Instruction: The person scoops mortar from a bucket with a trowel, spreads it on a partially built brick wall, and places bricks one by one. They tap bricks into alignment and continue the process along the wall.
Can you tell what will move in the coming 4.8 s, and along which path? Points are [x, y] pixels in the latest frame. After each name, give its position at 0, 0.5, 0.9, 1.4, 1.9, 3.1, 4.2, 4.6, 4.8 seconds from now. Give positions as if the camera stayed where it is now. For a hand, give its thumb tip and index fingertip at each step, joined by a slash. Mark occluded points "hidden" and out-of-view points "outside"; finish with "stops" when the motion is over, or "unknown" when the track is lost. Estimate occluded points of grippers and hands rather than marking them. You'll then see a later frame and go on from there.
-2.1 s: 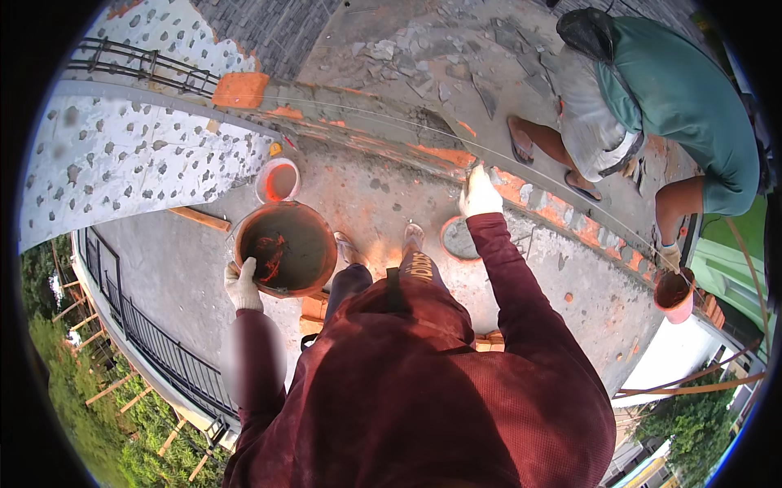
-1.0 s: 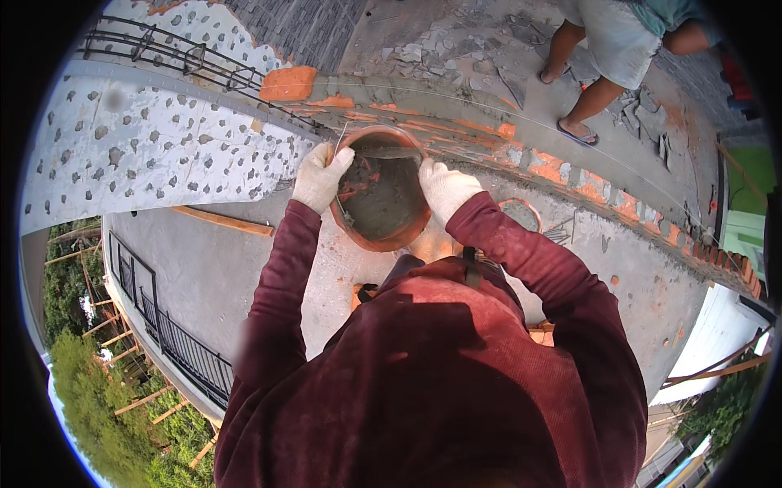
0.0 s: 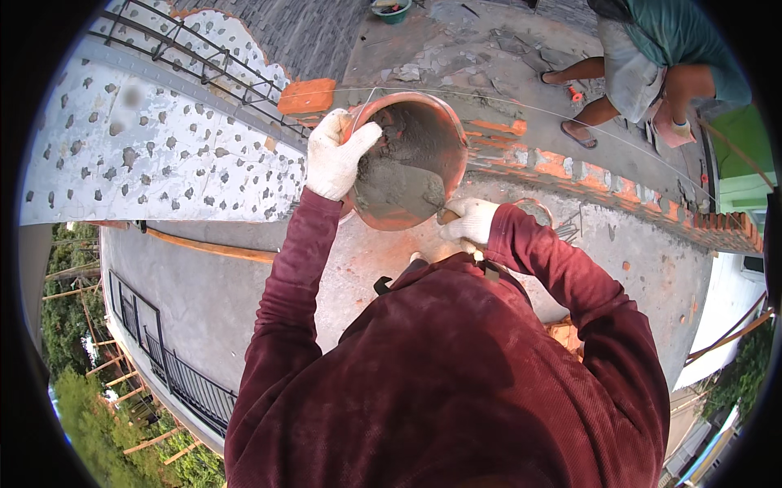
orange mortar bucket with wire handle: [402, 160] [424, 179] [387, 215] [404, 216] [415, 186] [422, 174] [422, 154] [439, 198] [419, 231]
steel trowel with wooden handle: [409, 192] [457, 185] [529, 124] [536, 145] [519, 161] [437, 174] [411, 189] [455, 213] [513, 229]
left hand: [374, 130]/[366, 124] [376, 163]/[376, 170] [350, 209]/[345, 224] [365, 211]/[361, 223] [381, 170]/[377, 173] [403, 122]/[388, 128] [363, 145]/[336, 128] [389, 197]/[380, 212] [381, 226]/[372, 240]
right hand: [443, 234]/[443, 228] [497, 220]/[487, 225] [536, 167]/[536, 161] [528, 170]/[528, 167] [533, 204]/[534, 190] [473, 213]/[474, 187] [448, 251]/[433, 244] [495, 263]/[470, 262] [523, 269]/[508, 266]

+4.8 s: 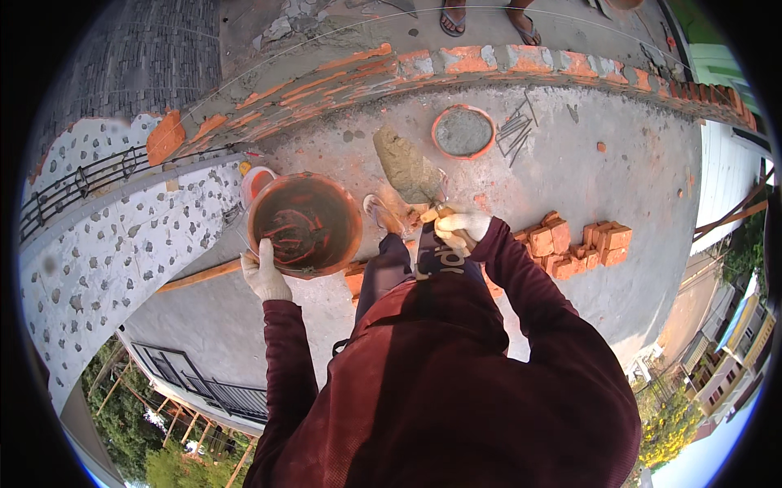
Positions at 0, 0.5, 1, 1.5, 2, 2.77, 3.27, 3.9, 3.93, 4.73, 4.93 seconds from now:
orange mortar bucket with wire handle: [304, 224] [300, 250] [280, 183] [256, 176] [250, 163] [244, 163] [261, 170] [226, 87] [224, 69] hidden hidden
steel trowel with wooden handle: [414, 173] [469, 142] [250, 219] [248, 222] [212, 201] [242, 213] [240, 228] [335, 158] [354, 137] [279, 130] [220, 135]
left hand: [262, 242]/[261, 260] [256, 258]/[258, 267] [180, 222]/[193, 228] [155, 242]/[165, 241] [135, 247]/[150, 247] [134, 240]/[146, 246] [160, 235]/[160, 225] [112, 125]/[121, 130] [104, 112]/[112, 117] unknown
right hand: [439, 221]/[424, 218] [468, 179]/[476, 170] [325, 230]/[301, 210] [313, 221]/[288, 188] [292, 218]/[260, 191] [297, 226]/[278, 197] [268, 263]/[282, 245] [426, 213]/[386, 215] [463, 207]/[412, 202] [311, 133]/[304, 152] [244, 138]/[244, 149]

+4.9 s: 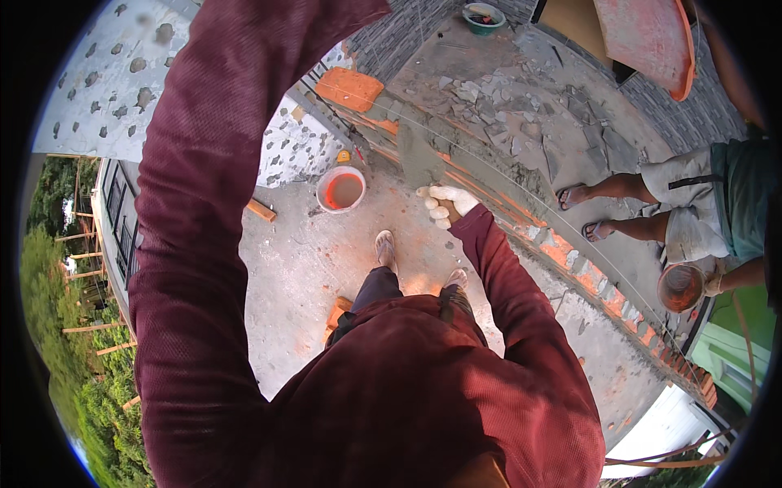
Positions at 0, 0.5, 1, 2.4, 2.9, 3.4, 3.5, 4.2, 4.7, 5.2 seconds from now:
steel trowel with wooden handle: [420, 163] [451, 163] [439, 167] [509, 298] [460, 268] [416, 158] [427, 162] [464, 174] [451, 163] [498, 195]
right hand: [434, 190]/[423, 193] [441, 184]/[450, 175] [436, 202]/[445, 205] [484, 310]/[485, 312] [464, 317]/[475, 316] [445, 175]/[444, 183] [455, 180]/[454, 190] [459, 215]/[472, 210] [443, 191]/[453, 198] [484, 218]/[494, 223]

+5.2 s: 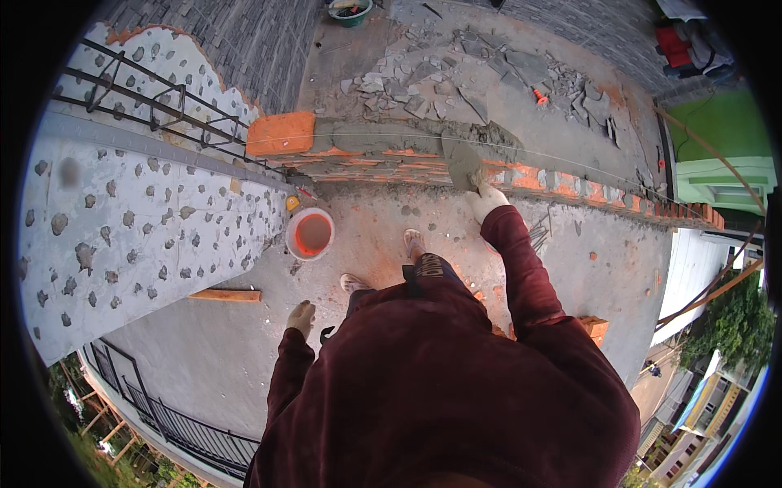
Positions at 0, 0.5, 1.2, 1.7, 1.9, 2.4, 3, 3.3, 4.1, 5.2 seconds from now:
steel trowel with wooden handle: [463, 163] [490, 170] [449, 157] [495, 164] [512, 175] [520, 187] [524, 116] [458, 129] [362, 156] [570, 203]
left hand: [312, 304]/[310, 300] [314, 290]/[313, 284] [312, 294]/[311, 287] [289, 302]/[289, 296] [315, 281]/[313, 275] [324, 281]/[321, 276] [343, 292]/[341, 287] [336, 333]/[336, 329] [327, 343]/[326, 339] [377, 360]/[373, 360]
right hand: [465, 190]/[472, 190] [488, 189]/[493, 189] [455, 171]/[444, 183] [494, 180]/[496, 185] [514, 191]/[513, 197] [531, 211]/[527, 223] [540, 140]/[536, 132] [485, 136]/[481, 132] [381, 181]/[393, 167] [581, 225]/[586, 217]

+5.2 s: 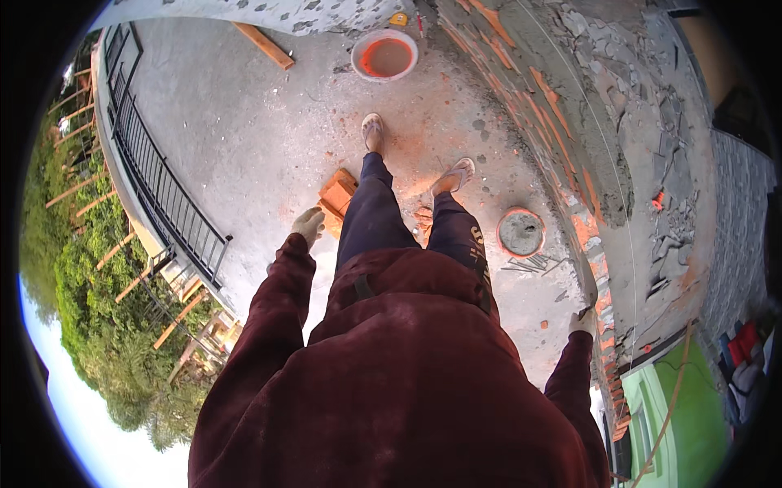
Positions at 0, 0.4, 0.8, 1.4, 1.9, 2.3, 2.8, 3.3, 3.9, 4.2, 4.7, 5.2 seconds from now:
steel trowel with wooden handle: [588, 290] [554, 238] [505, 213] [376, 159] [247, 146] [318, 97] [346, 50] [328, 170] [353, 174] [364, 166] outside outside
orange clay brick: [330, 217] [330, 217] [330, 217] [333, 218] [324, 194] [389, 156] [479, 87] [560, 21] [540, 27] stops
left hand: [322, 213]/[320, 208] [362, 269]/[343, 276] [350, 228]/[322, 239] [312, 229]/[331, 209] [277, 209]/[332, 172] [359, 155]/[397, 124] [364, 79]/[406, 68] [337, 187]/[345, 172] [369, 192]/[374, 178] [379, 181]/[385, 169] [461, 25]/[460, 7] [509, 31]/[477, 29]
right hand: [573, 313]/[582, 313] [558, 268]/[565, 265] [572, 298]/[581, 300] [389, 190]/[398, 186] [344, 186]/[338, 179] [396, 164]/[448, 96] [475, 121]/[498, 33] [551, 43]/outside [534, 55]/outside [530, 56]/outside outside [614, 30]/[631, 9]

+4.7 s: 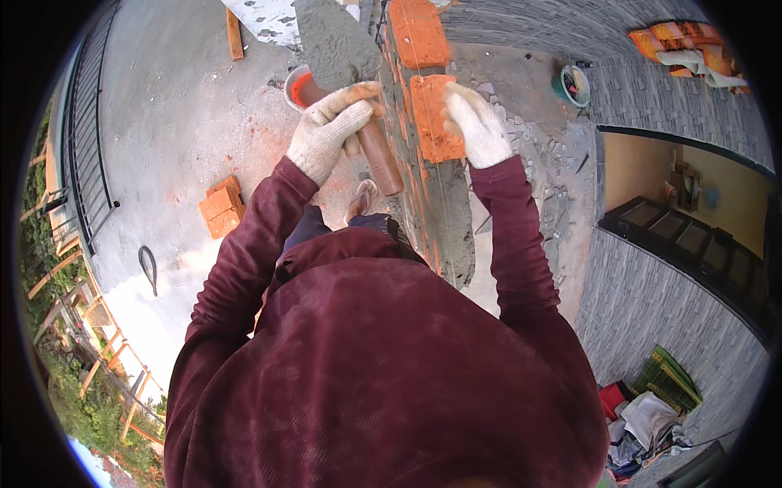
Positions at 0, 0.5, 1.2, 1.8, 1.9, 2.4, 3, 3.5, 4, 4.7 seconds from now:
steel trowel with wooden handle: [342, 59] [532, 77] [466, 80] [478, 79] [499, 77] [461, 81] [464, 100] [458, 128] [399, 137] [401, 204]
left hand: [364, 108]/[376, 90] [413, 114]/[393, 102] [433, 149]/[408, 144] [430, 143]/[407, 139] [428, 141]/[404, 136] [432, 142]/[411, 136] [433, 145]/[412, 139] [432, 145]/[415, 142] [257, 176]/[253, 176] [216, 225]/[216, 226]
right hand: [450, 101]/[450, 87] [494, 138]/[522, 125] [456, 136]/[466, 125] [469, 136]/[478, 118] [486, 134]/[499, 114] [451, 138]/[462, 123] [457, 161]/[465, 146] [455, 182]/[464, 169] [376, 165]/[393, 163] [393, 234]/[401, 231]

